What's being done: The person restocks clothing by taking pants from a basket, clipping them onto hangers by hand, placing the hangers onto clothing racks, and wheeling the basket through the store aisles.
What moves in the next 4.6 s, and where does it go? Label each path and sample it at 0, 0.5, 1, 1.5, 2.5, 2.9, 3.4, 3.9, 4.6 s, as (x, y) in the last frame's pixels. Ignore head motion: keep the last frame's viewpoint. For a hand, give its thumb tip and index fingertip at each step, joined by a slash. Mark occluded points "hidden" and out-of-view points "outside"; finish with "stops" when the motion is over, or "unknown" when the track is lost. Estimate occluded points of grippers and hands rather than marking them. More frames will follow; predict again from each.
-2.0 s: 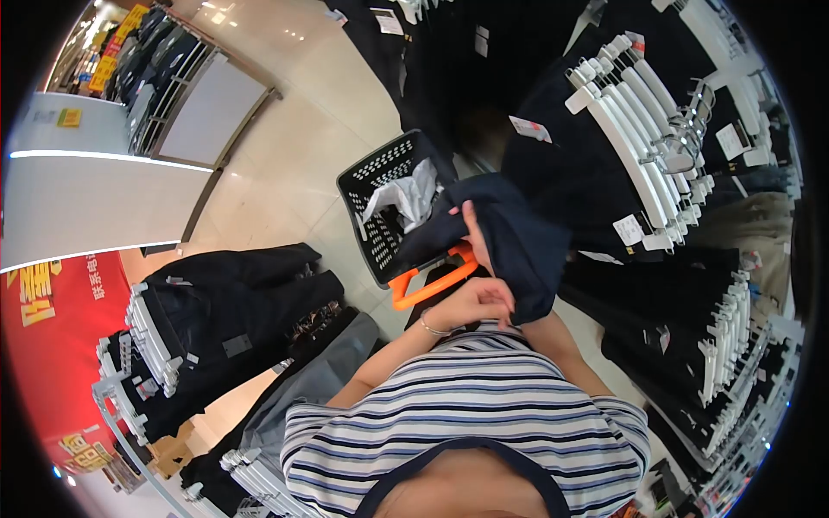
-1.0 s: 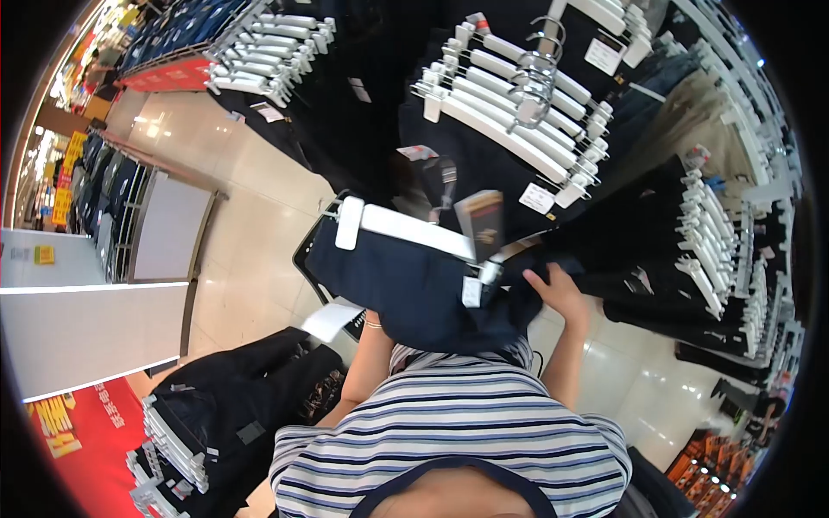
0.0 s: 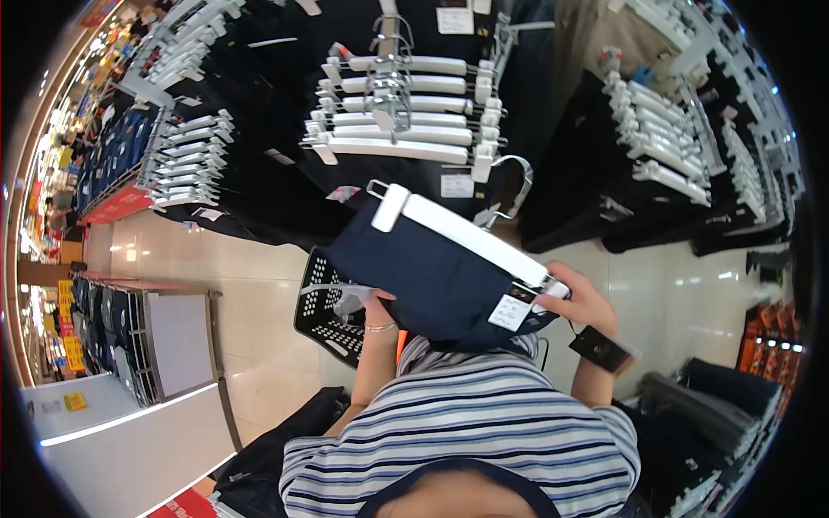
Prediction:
navy pants on white clip hanger: (438, 275) (448, 265) (394, 195) stops
navy pants on white clip hanger: hidden hidden hidden hidden hidden (341, 251) (326, 263) (381, 298) (416, 277)
left hand: (400, 295)/(392, 268) (393, 246)/(380, 218) (328, 166)/(322, 154) (335, 173)/(327, 161) (346, 290)/(352, 292) (345, 245)/(327, 253) (326, 272)/(330, 272) (393, 342)/(397, 340) (347, 314)/(353, 299)
right hand: (542, 304)/(538, 278) (537, 262)/(539, 249) (465, 158)/(473, 156) (464, 168)/(472, 159) (481, 223)/(486, 225) (485, 236)/(493, 236) (427, 288)/(433, 274) (369, 321)/(358, 294) (471, 250)/(456, 225)

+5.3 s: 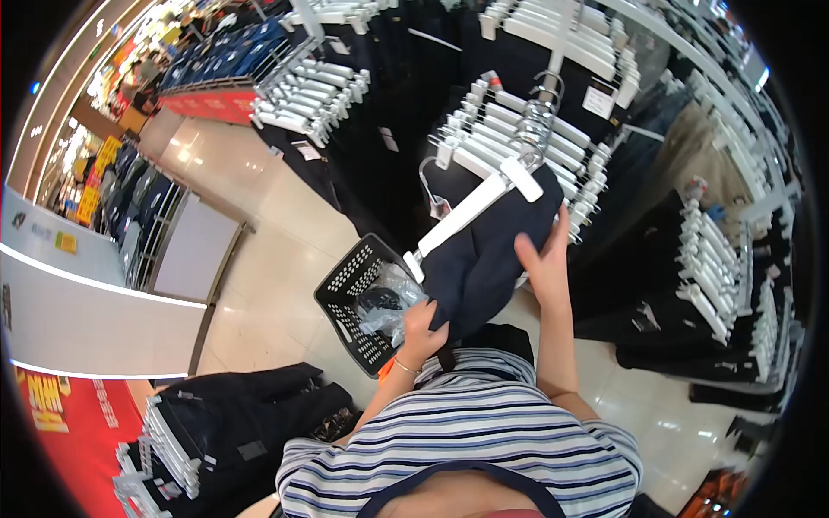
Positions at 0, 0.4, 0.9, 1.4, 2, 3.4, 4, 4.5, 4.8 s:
navy pants on white clip hanger: (460, 181) (460, 181) (460, 181) (460, 181) (460, 181) (460, 181) (460, 181) (511, 193) (509, 189)
navy pants on white clip hanger: (486, 253) (502, 272) (492, 276) (443, 294) (487, 315) (475, 236) (479, 216) (482, 211) (485, 209)
left hand: (444, 322)/(437, 306) (434, 322)/(425, 307) (466, 331)/(472, 300) (342, 330)/(370, 281) (427, 299)/(431, 279) (425, 169)/(424, 182) (534, 251)/(530, 246) (545, 250)/(541, 242) (552, 247)/(554, 232)
right hand: (516, 238)/(555, 199) (575, 277)/(574, 242) (466, 348)/(460, 318) (552, 258)/(550, 242) (575, 309)/(576, 288) (515, 283)/(545, 277) (527, 305)/(532, 281) (541, 286)/(539, 276) (538, 253)/(553, 244)

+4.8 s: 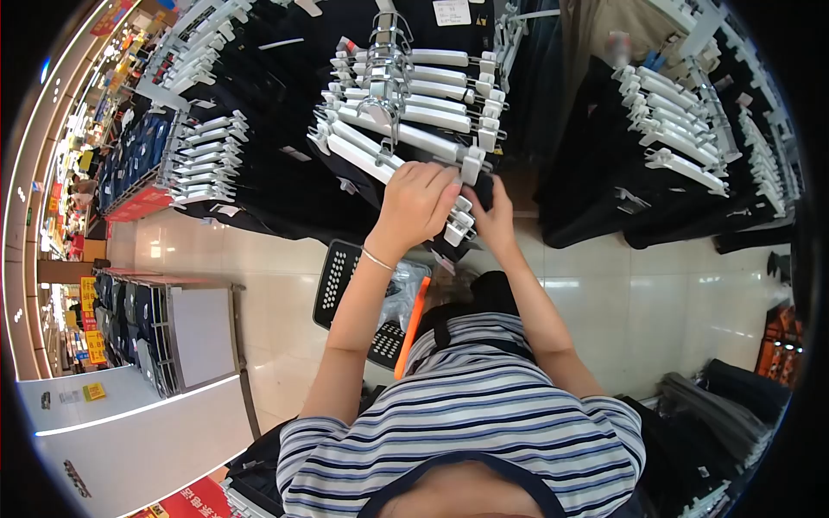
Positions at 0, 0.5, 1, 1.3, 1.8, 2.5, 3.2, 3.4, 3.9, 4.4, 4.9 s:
left hand: (457, 190)/(454, 173) (455, 192)/(453, 178) (443, 195)/(444, 183) (440, 194)/(443, 186) (448, 173)/(451, 148) (462, 172)/(459, 150) (465, 171)/(461, 147) unknown
right hand: (465, 196)/(478, 178) (503, 181)/(510, 154) (482, 192)/(470, 174) (494, 174)/(498, 139) (481, 190)/(475, 170) (499, 104)/(512, 98) (479, 120)/(459, 104) (480, 127)/(455, 105) (477, 119)/(460, 107) (522, 113)/(505, 116) (489, 153)/(482, 136)

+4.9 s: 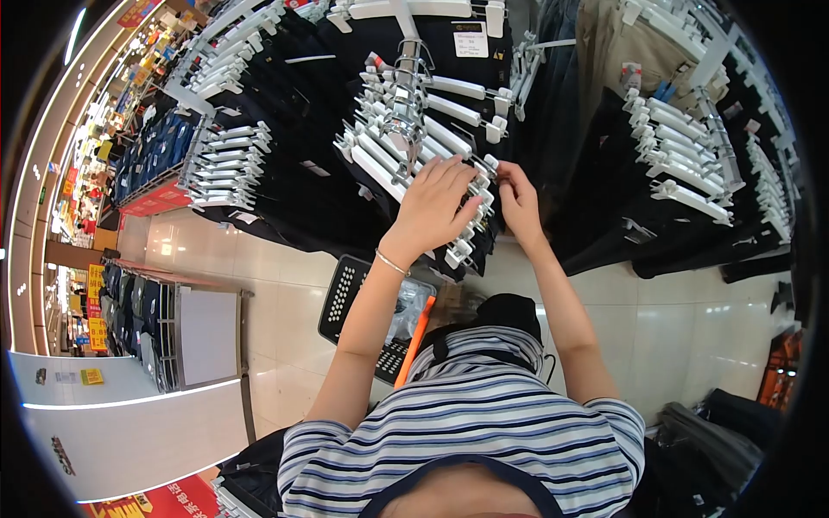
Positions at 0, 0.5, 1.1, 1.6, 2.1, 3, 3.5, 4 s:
navy pants on white clip hanger: (377, 199) (379, 197) (378, 199) (383, 198) (374, 214) (358, 214) (379, 199) (371, 206)
dark pants on white clip hanger: hidden (466, 102) (473, 113) (470, 114) (462, 120) (510, 132) (552, 256) (546, 277)
left hand: (478, 198)/(475, 171) (484, 194)/(484, 164) (475, 193)/(479, 165) (442, 187)/(455, 169) (420, 225)/(433, 202) (421, 216)/(422, 208) (456, 203)/(454, 194) (460, 203)/(456, 191)
right hand: (501, 181)/(495, 165) (491, 146)/(502, 137) (504, 119)/(513, 118) (505, 147)/(505, 137) (491, 146)/(480, 117) (509, 105)/(521, 113) (590, 256)/(597, 264) (580, 280)/(587, 284)

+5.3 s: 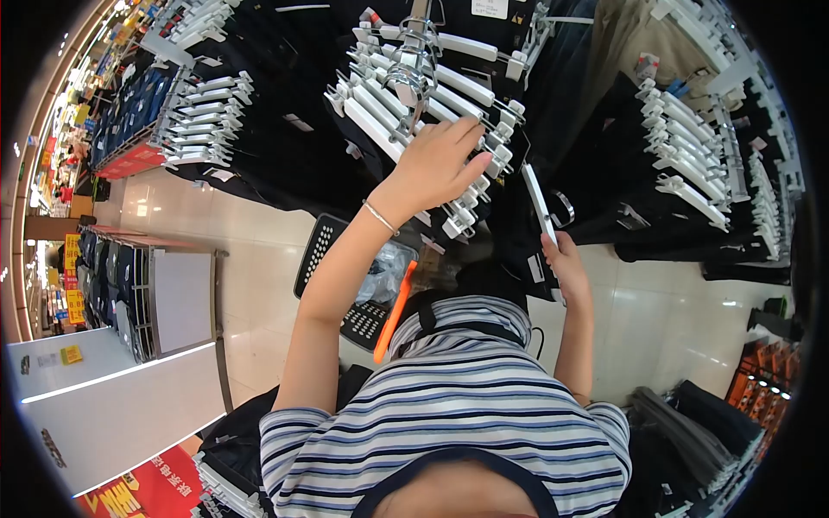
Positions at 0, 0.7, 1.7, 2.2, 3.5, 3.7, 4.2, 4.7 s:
dark pants on white clip hanger: (525, 236) (532, 256) (529, 213) (501, 145) (465, 91) (466, 93) (468, 97) (452, 91)
left hand: (482, 154)/(482, 136) (458, 154)/(470, 144) (481, 149)/(477, 117) (473, 144)/(472, 125) (481, 130)/(472, 116) (479, 123)/(469, 112) (486, 135)/(476, 129) (486, 131)/(473, 123)
right hand: (544, 235)/(543, 239) (577, 278)/(580, 271) (562, 212)/(570, 213) (500, 121)/(508, 128) (474, 100)/(483, 102) (476, 100)/(485, 103) (477, 85)/(487, 85) (447, 82)/(453, 81)

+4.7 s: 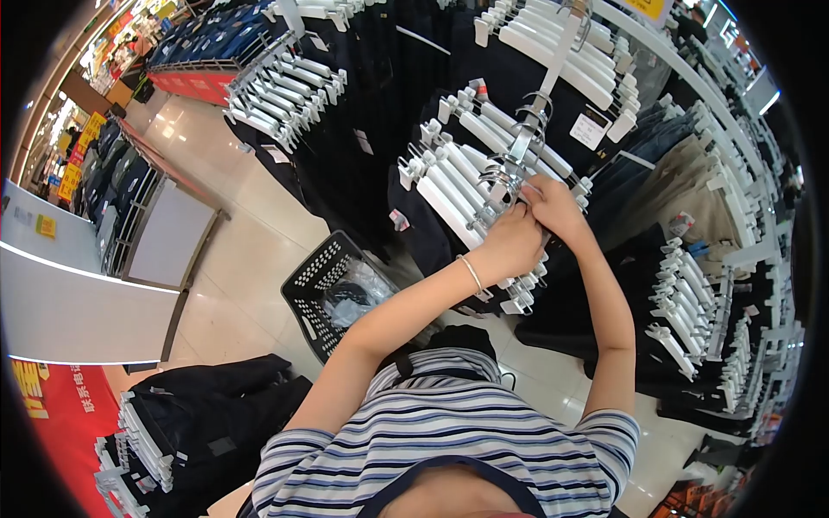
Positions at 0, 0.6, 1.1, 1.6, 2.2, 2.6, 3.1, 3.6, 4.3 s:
navy pants on white clip hanger: (430, 233) (422, 239) (433, 237) (437, 225) (441, 225) stops
dark pants on white clip hanger: (525, 197) (525, 202) (511, 183) hidden hidden hidden hidden hidden hidden
left hand: (537, 244)/(530, 232) (532, 230)/(513, 230) (536, 237)/(535, 214) (531, 237)/(537, 219) (529, 239)/(533, 227) (542, 245)/(544, 218) (535, 244)/(540, 224) (536, 243)/(542, 223) (537, 241)/(543, 217)
right hand: (525, 188)/(529, 188) (526, 183)/(530, 182) (518, 181)/(519, 195) (563, 248)/(558, 234) (557, 230)/(565, 229) (537, 261)/(544, 243) (568, 245)/(580, 221) (549, 246)/(572, 228) (578, 218)/(598, 206)

